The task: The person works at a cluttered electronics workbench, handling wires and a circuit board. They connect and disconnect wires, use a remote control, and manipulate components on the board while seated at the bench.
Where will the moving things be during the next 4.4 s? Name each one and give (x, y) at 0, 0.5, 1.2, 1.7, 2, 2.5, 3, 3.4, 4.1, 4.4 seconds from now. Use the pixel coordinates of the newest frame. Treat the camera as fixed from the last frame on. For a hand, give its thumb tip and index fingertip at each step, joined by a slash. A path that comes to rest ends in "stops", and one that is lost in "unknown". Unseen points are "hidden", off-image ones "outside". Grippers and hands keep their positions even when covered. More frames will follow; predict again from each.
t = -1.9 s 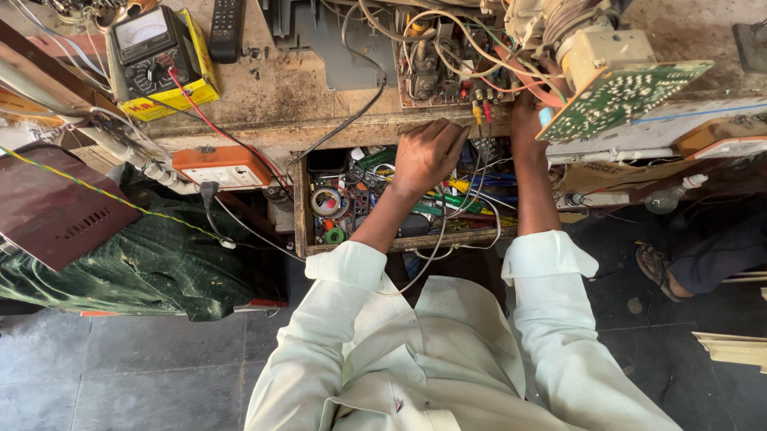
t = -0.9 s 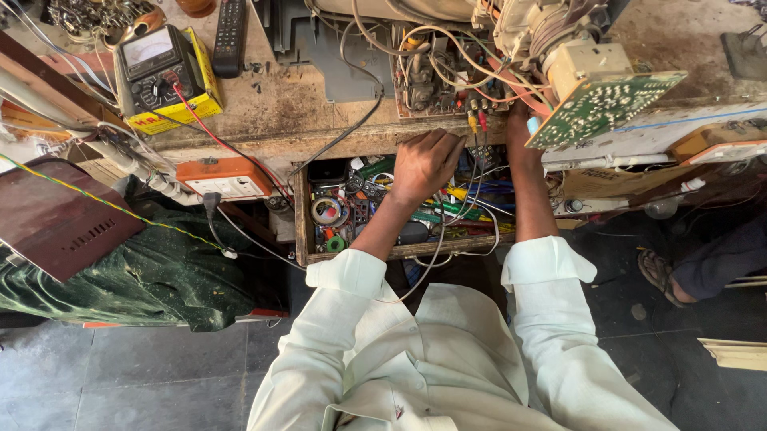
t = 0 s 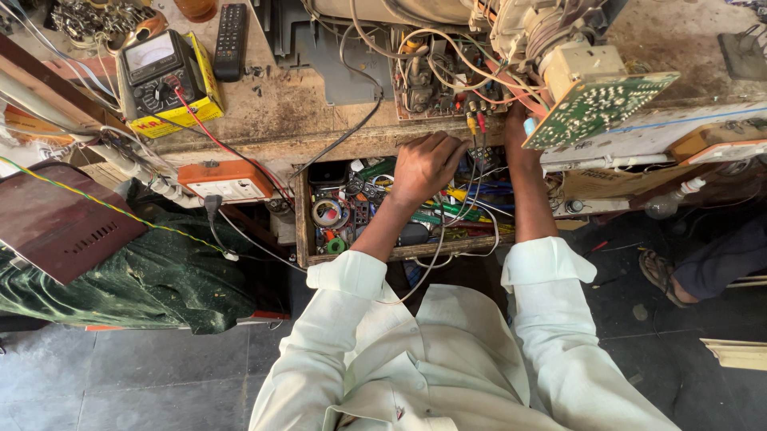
left hand: (465, 144)/(454, 150) (468, 147)/(456, 151) (469, 150)/(460, 148) (471, 155)/(465, 149) (470, 153)/(464, 148) (470, 152)/(464, 145) (468, 151)/(462, 146) (467, 150)/(464, 140) (467, 150)/(468, 132) (467, 150)/(467, 132)
right hand: (542, 91)/(534, 66) (548, 96)/(538, 70) (545, 96)/(545, 68) (518, 100)/(524, 91) (515, 113)/(517, 110) (485, 130)/(489, 115) (480, 130)/(481, 114) stops

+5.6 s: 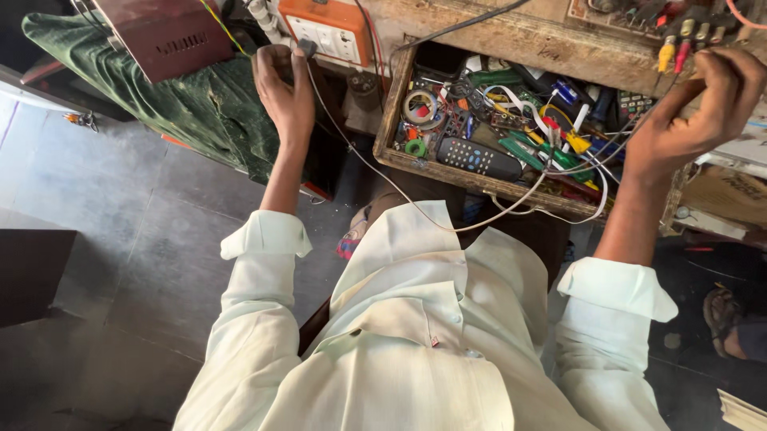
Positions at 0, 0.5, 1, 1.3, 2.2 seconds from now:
gray two-pin power plug with cord: (307, 48) (312, 48) (309, 49) (307, 50) (404, 80)
AV cable with yellow and red plugs: (668, 56) (681, 54) (693, 51) (676, 56) (658, 60)
left hand: (294, 48)/(287, 55) (304, 46)/(318, 61) (299, 54)/(308, 57) (302, 60)/(317, 74) (413, 90)/(402, 73)
right hand: (702, 78)/(690, 51) (711, 72)/(704, 53) (705, 76)/(705, 64) (705, 81)/(699, 55) (661, 63)/(676, 44)

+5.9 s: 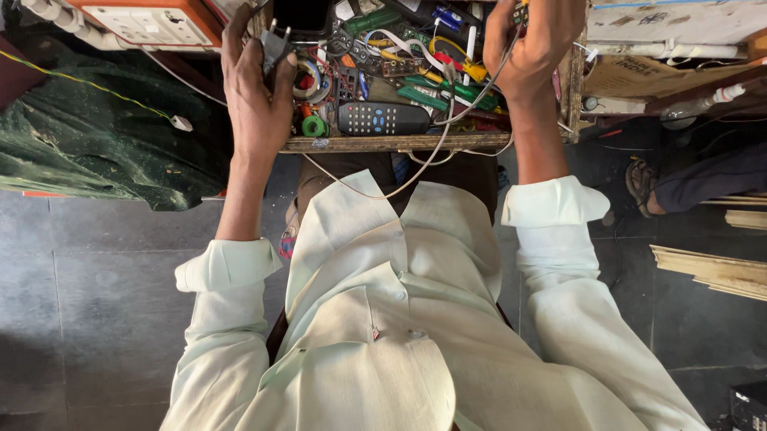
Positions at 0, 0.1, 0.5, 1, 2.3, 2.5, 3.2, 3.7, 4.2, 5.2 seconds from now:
gray two-pin power plug with cord: (274, 47) (274, 47) (281, 50) (279, 50) (294, 70) (285, 74) (282, 76) (281, 77) (281, 77) (290, 73)
AV cable with yellow and red plugs: hidden hidden (491, 29) (464, 71) (482, 81) (486, 78) (522, 65) (512, 60) (486, 66) (520, 16)
left hand: (289, 57)/(263, 37) (288, 59)/(263, 39) (290, 63)/(267, 28) (284, 69)/(264, 22) (292, 85)/(281, 76) (287, 87)/(281, 70) (281, 87)/(271, 84) (278, 87)/(270, 80) (279, 88)/(270, 81) (288, 84)/(281, 74)

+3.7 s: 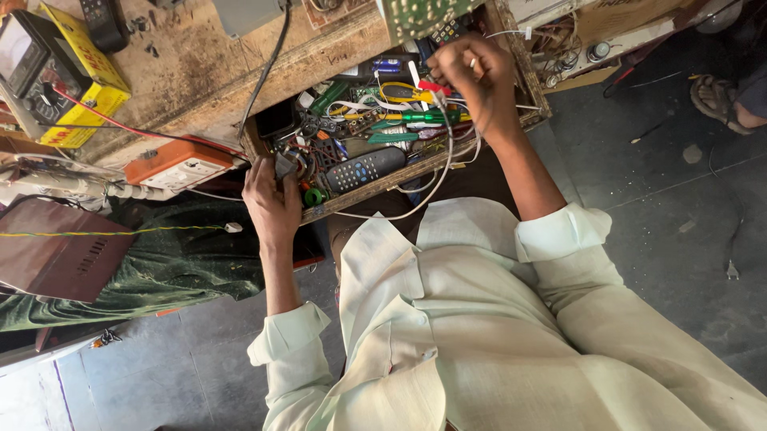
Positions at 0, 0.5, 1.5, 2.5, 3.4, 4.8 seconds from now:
AV cable with yellow and red plugs: (461, 69) (446, 82) (446, 35) outside (436, 13) (434, 25)
right hand: (454, 63)/(437, 64) (428, 87)/(420, 79) (457, 48)/(457, 38) (445, 11)/outside (431, 24)/(434, 16) (425, 32)/(431, 20)

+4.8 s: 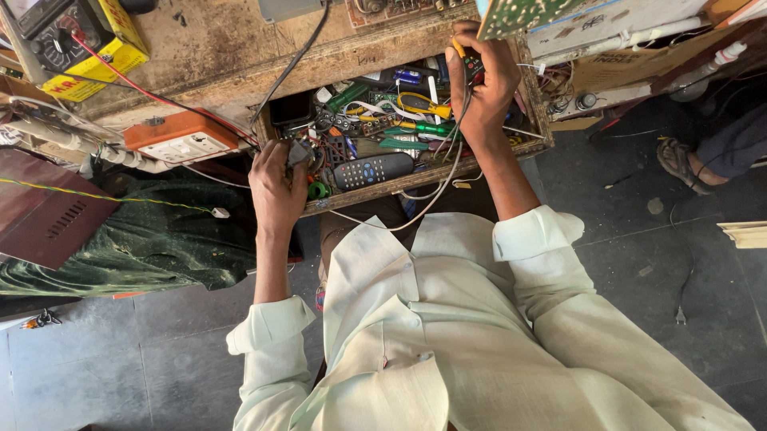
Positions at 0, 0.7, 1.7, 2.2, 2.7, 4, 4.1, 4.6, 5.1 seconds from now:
AV cable with yellow and red plugs: (458, 47) (457, 47) (469, 52) (488, 69) (466, 53) (468, 56) (468, 55) (465, 55) (462, 58)
left hand: (296, 164)/(291, 160) (295, 164)/(288, 162) (172, 415)/(171, 412) (500, 401)/(474, 397) unknown
right hand: (448, 51)/(455, 41) (447, 52)/(454, 40) (467, 54)/(464, 40) (468, 55)/(469, 57) (468, 50)/(466, 45) (455, 52)/(459, 44) (456, 50)/(460, 43) (457, 50)/(461, 42) (450, 59)/(456, 48)

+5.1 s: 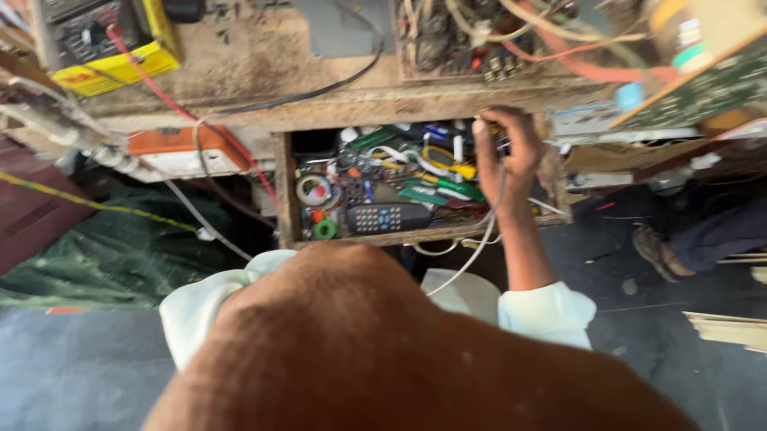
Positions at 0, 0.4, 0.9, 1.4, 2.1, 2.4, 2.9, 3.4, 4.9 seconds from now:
gray two-pin power plug with cord: hidden hidden hidden (333, 253) (236, 201) (228, 199) (201, 182) (193, 178) (190, 172)
AV cable with yellow and red plugs: (490, 125) (486, 128) (477, 136) (475, 133) (472, 132) (487, 135) (499, 123) (496, 122) (491, 126)
left hand: outside/(530, 413) outside/(491, 403) (366, 246)/(351, 236) (376, 231)/(366, 217) (261, 201)/(235, 182) (226, 206)/(196, 186) (216, 187)/(187, 173) (206, 184)/(184, 175) (201, 179)/(178, 168)
right hand: (480, 123)/(486, 114) (475, 123)/(480, 115) (463, 124)/(469, 114) (460, 123)/(463, 117) (460, 124)/(464, 117) (473, 125)/(476, 119) (484, 116)/(487, 114) (479, 117)/(486, 118) (473, 120)/(480, 115)

